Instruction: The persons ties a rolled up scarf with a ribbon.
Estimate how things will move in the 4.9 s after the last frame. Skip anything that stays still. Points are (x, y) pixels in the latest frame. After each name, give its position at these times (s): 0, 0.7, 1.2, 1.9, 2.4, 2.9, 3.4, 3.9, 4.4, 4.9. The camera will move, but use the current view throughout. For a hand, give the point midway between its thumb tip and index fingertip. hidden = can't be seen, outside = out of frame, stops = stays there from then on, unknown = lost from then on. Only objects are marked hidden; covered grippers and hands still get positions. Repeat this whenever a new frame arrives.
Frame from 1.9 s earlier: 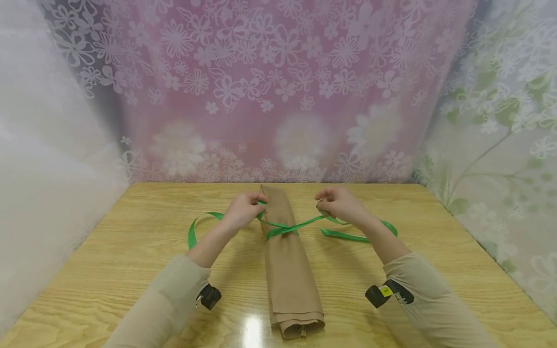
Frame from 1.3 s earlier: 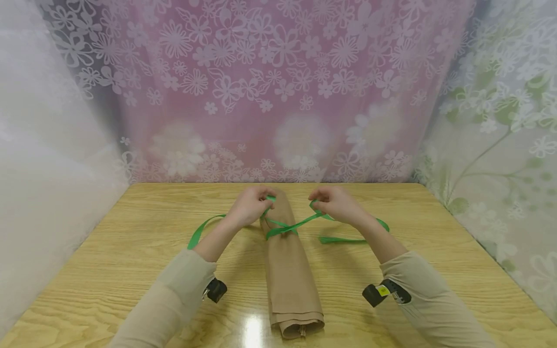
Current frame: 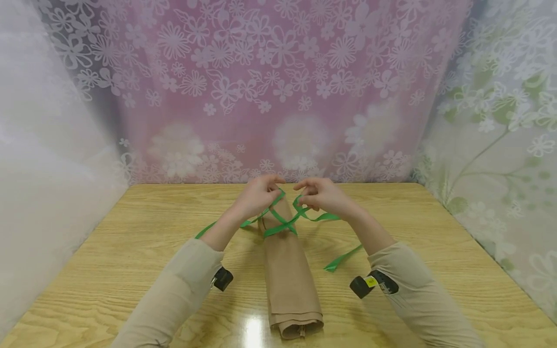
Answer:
right hand: (301, 194) (293, 192) (292, 191) (292, 188) (291, 195) (293, 199) (293, 197) (292, 195) (291, 200) (289, 203)

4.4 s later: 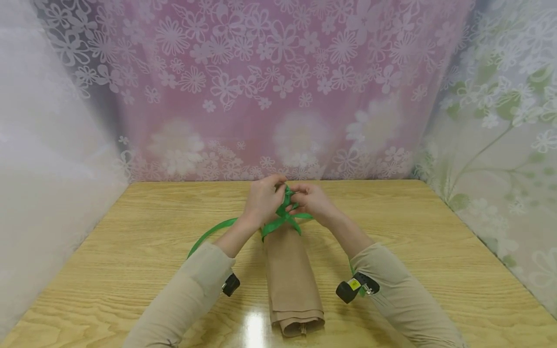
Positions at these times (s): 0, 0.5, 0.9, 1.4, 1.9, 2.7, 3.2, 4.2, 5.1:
left hand: (292, 184) (291, 186) (287, 188) (285, 193) (285, 192) (284, 193) (281, 193) (275, 191) (274, 192)
right hand: (292, 198) (290, 201) (290, 194) (290, 193) (297, 188) (305, 197) (319, 198) (346, 196) (361, 194)

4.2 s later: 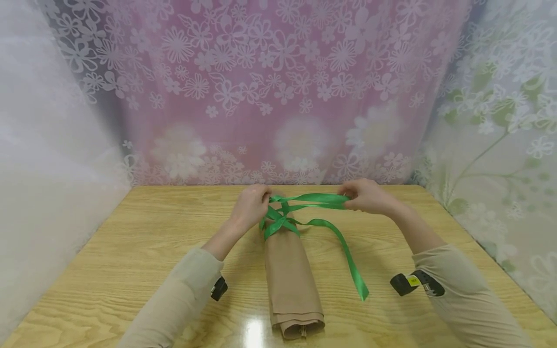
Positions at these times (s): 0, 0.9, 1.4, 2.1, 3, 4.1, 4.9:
left hand: (276, 194) (275, 195) (271, 197) (248, 200) (236, 214) (222, 233) (223, 225)
right hand: (345, 199) (360, 197) (366, 196) (378, 195) (392, 216) (404, 223) (403, 221)

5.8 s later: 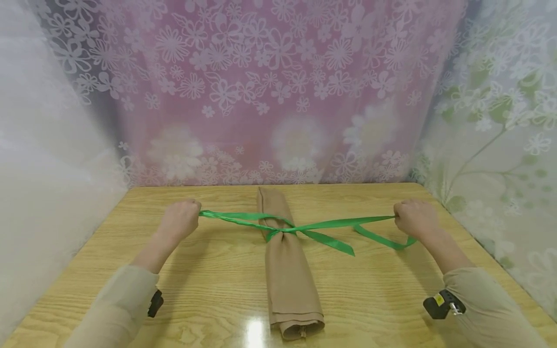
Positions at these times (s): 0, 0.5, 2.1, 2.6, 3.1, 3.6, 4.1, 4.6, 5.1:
left hand: (200, 215) (177, 211) (116, 213) (139, 225) unknown
right hand: (403, 219) (409, 220) (431, 215) unknown

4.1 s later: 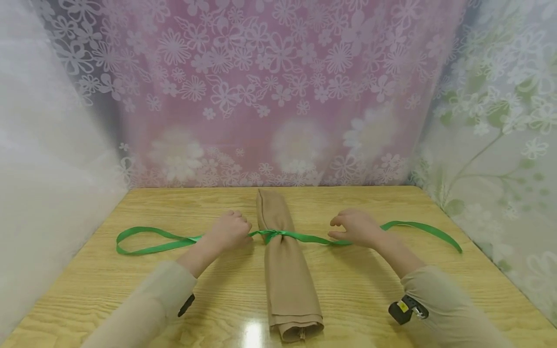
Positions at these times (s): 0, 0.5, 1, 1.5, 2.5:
left hand: (253, 238) (259, 239) (250, 226) (246, 232) (245, 232)
right hand: (336, 231) (321, 242) (325, 231) (330, 230) (331, 229)

